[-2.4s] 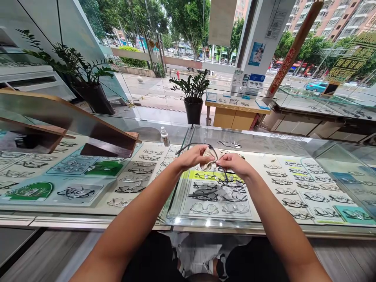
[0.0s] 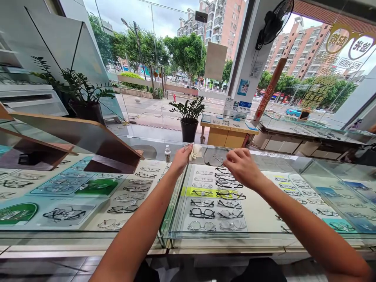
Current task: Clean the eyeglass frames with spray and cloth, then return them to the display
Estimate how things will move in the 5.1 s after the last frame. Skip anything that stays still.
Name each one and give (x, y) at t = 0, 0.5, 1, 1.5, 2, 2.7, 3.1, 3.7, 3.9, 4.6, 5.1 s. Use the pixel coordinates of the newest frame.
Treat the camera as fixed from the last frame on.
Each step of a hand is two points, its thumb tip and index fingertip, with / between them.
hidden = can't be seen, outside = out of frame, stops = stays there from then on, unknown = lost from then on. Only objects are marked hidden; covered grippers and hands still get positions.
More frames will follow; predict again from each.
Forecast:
black-rimmed eyeglasses: (215, 157) (217, 162) (216, 155) (217, 160) (220, 158) (230, 154) (220, 154) (217, 158) (216, 154) (234, 120) (232, 123)
beige cleaning cloth: (193, 154) (209, 170) (212, 164) (212, 167) (213, 162) (186, 167) (183, 165) (178, 163) stops
left hand: (194, 144)/(196, 150) (211, 167)/(208, 174) (214, 162)/(213, 163) (216, 160)/(214, 167) (210, 154)/(210, 163) (188, 154)/(183, 160) (212, 164)/(205, 142) (215, 164)/(210, 149) (211, 157)/(202, 144) (229, 128)/(210, 107) (224, 128)/(209, 111)
right hand: (227, 163)/(225, 166) (223, 170)/(221, 176) (219, 153)/(219, 156) (218, 156)/(216, 159) (221, 156)/(218, 158) (233, 153)/(232, 156) (225, 158)/(225, 163) (222, 161)/(222, 162) (219, 162)/(227, 149) (241, 131)/(262, 112) (239, 130)/(255, 117)

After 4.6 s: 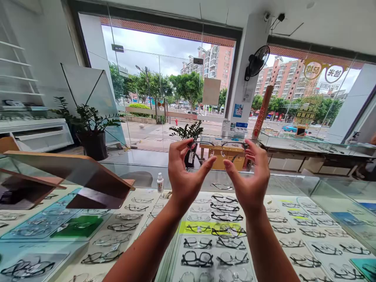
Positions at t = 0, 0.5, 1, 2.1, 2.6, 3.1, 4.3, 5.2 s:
left hand: (214, 158)/(194, 140) (211, 157)/(197, 141) (211, 157)/(196, 143) (212, 159)/(197, 143) (214, 160)/(198, 144) (214, 160)/(200, 146) (214, 160)/(198, 145) (213, 159)/(195, 143)
right hand: (226, 161)/(244, 140) (227, 158)/(241, 144) (226, 158)/(240, 145) (226, 158)/(237, 147) (227, 158)/(236, 147) (229, 158)/(240, 146) (227, 159)/(238, 146) (224, 160)/(236, 146)

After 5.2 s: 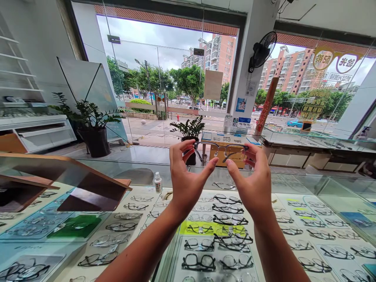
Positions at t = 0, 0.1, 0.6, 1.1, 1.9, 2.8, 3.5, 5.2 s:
black-rimmed eyeglasses: (221, 152) (220, 151) (221, 152) (221, 154) (221, 164) (217, 162) (226, 176) (224, 191)
thin-rimmed eyeglasses: (224, 186) (224, 186) (224, 186) (224, 186) (224, 186) (224, 186) (224, 186) (234, 174)
left hand: (216, 160)/(195, 141) (215, 160)/(193, 141) (216, 163)/(193, 142) (217, 162)/(195, 142) (214, 172)/(207, 142) (217, 163)/(214, 165) (220, 176)/(220, 178) (223, 173)/(219, 175)
right hand: (230, 161)/(243, 144) (235, 158)/(243, 144) (248, 149)/(242, 147) (246, 150)/(240, 148) (234, 158)/(229, 159) (218, 160)/(220, 165) (240, 161)/(244, 163) (260, 174)/(256, 171)

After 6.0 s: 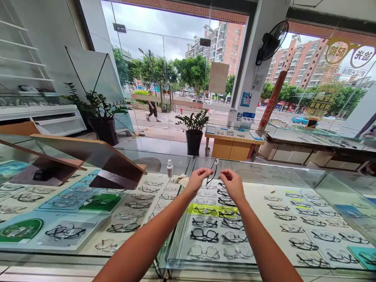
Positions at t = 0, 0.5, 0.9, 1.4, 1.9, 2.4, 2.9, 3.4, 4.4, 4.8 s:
thin-rimmed eyeglasses: (212, 171) (218, 174) (218, 173) (216, 174) (221, 173) (215, 168) (216, 166) (223, 169) (234, 165) (229, 163)
small white spray bottle: (170, 168) (170, 168) (170, 168) (170, 168) (170, 168) (170, 168) (170, 168) (170, 168) (171, 165) (202, 167)
left hand: (212, 171)/(212, 172) (217, 175)/(217, 177) (217, 174)/(216, 175) (215, 174)/(214, 177) (219, 176)/(218, 177) (208, 165)/(207, 167) (210, 167)/(210, 168) (217, 174)/(217, 176) (177, 167)/(173, 165) (199, 158)/(205, 168)
right hand: (221, 174)/(220, 174) (219, 175)/(221, 177) (222, 174)/(223, 176) (236, 168)/(235, 163) (221, 174)/(221, 177) (229, 170)/(230, 174) (225, 172)/(226, 171) (215, 179)/(213, 172) (230, 170)/(225, 167) (226, 171)/(221, 173)

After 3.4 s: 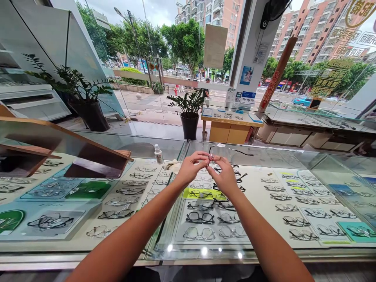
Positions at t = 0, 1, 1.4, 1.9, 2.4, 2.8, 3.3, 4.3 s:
thin-rimmed eyeglasses: (216, 155) (231, 151) (224, 149) (211, 151) (211, 152) (213, 152) (223, 149) (218, 153)
small white spray bottle: (159, 154) (159, 151) (192, 154) (198, 158) (200, 160) (199, 160) (206, 164) (155, 147)
left hand: (210, 161)/(210, 163) (166, 153)/(161, 151) (188, 143)/(197, 154) (200, 154)/(202, 161) (203, 155)/(203, 162) (200, 153)/(203, 162) (211, 162)/(206, 169) (162, 149)/(156, 144)
right hand: (208, 167)/(206, 159) (225, 156)/(219, 153) (221, 158)/(215, 160) (211, 163)/(206, 169) (210, 164)/(204, 170) (212, 162)/(207, 167) (221, 155)/(217, 158) (220, 158)/(216, 162)

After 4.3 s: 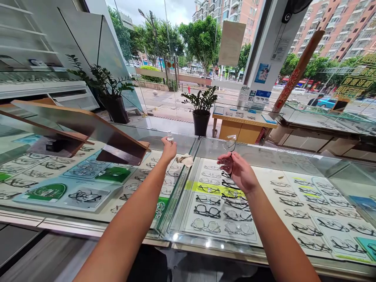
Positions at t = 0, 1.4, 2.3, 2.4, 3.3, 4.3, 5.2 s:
beige cleaning cloth: (185, 160) (185, 160) (215, 159) (215, 160) (208, 149) (210, 156) (220, 158)
left hand: (176, 143)/(170, 138) (177, 135)/(169, 129) (219, 151)/(217, 161) (219, 153)/(219, 160) (211, 148)/(210, 145) (206, 158)/(210, 146) (220, 154)/(217, 160)
right hand: (232, 154)/(227, 158) (231, 156)/(227, 163) (228, 156)/(226, 162) (229, 155)/(226, 161) (229, 156)/(226, 162) (225, 158)/(223, 165) (232, 155)/(229, 161)

